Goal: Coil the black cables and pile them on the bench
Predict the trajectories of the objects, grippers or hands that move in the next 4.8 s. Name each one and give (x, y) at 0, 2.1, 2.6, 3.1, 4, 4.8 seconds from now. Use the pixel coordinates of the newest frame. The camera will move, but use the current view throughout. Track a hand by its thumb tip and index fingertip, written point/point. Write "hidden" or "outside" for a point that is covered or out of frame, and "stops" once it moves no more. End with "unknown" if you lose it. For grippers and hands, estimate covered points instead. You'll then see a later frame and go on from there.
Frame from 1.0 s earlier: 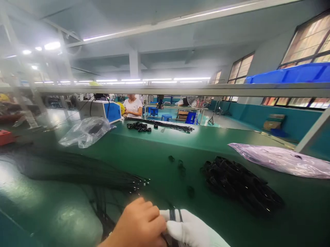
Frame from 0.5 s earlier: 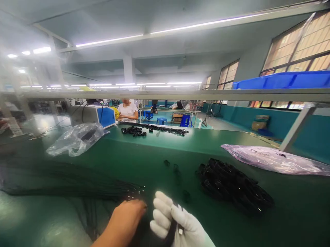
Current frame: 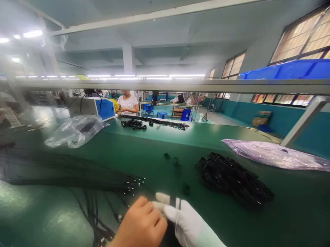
black cable: (172, 216) hidden (174, 240) (166, 231) (164, 226) (169, 224)

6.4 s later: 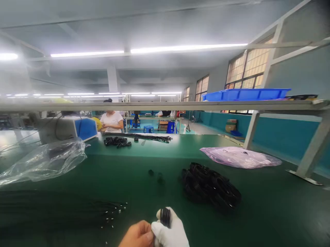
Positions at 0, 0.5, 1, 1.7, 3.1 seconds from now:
black cable: (166, 218) (161, 232) (151, 246) (160, 236) (145, 237)
left hand: (159, 232)/(153, 237) outside outside/(155, 236) (143, 226)/(149, 214) (136, 235)/(146, 223)

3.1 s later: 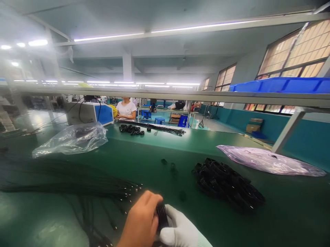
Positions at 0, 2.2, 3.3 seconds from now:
black cable: hidden (156, 215) (177, 241)
left hand: (152, 213)/(162, 205) (136, 183)/(145, 181) unknown
right hand: (166, 234)/(156, 215) (153, 234)/(138, 243) (177, 210)/(163, 216)

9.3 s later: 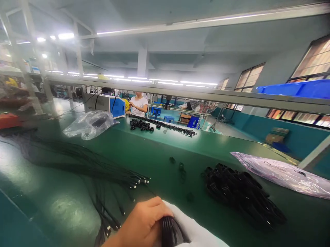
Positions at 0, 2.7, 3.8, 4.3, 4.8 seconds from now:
black cable: (171, 231) (185, 210) (185, 217) (176, 217) (168, 211)
left hand: (162, 218)/(174, 225) (159, 228)/(164, 231) (169, 204)/(171, 200) (166, 200)/(178, 198) (168, 197)/(168, 193)
right hand: outside/(154, 211) (180, 224)/(174, 209) (185, 241)/(175, 207) (181, 203)/(165, 207) (175, 197)/(159, 197)

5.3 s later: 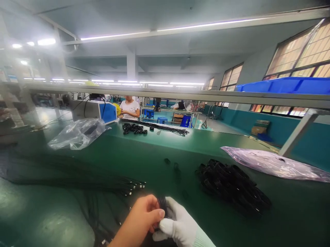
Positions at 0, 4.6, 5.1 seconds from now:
black cable: (162, 209) (197, 165) (197, 165)
black cable: hidden (205, 203) (177, 223)
right hand: (160, 224)/(155, 208) (195, 182)/(188, 183) (175, 236)/(156, 235)

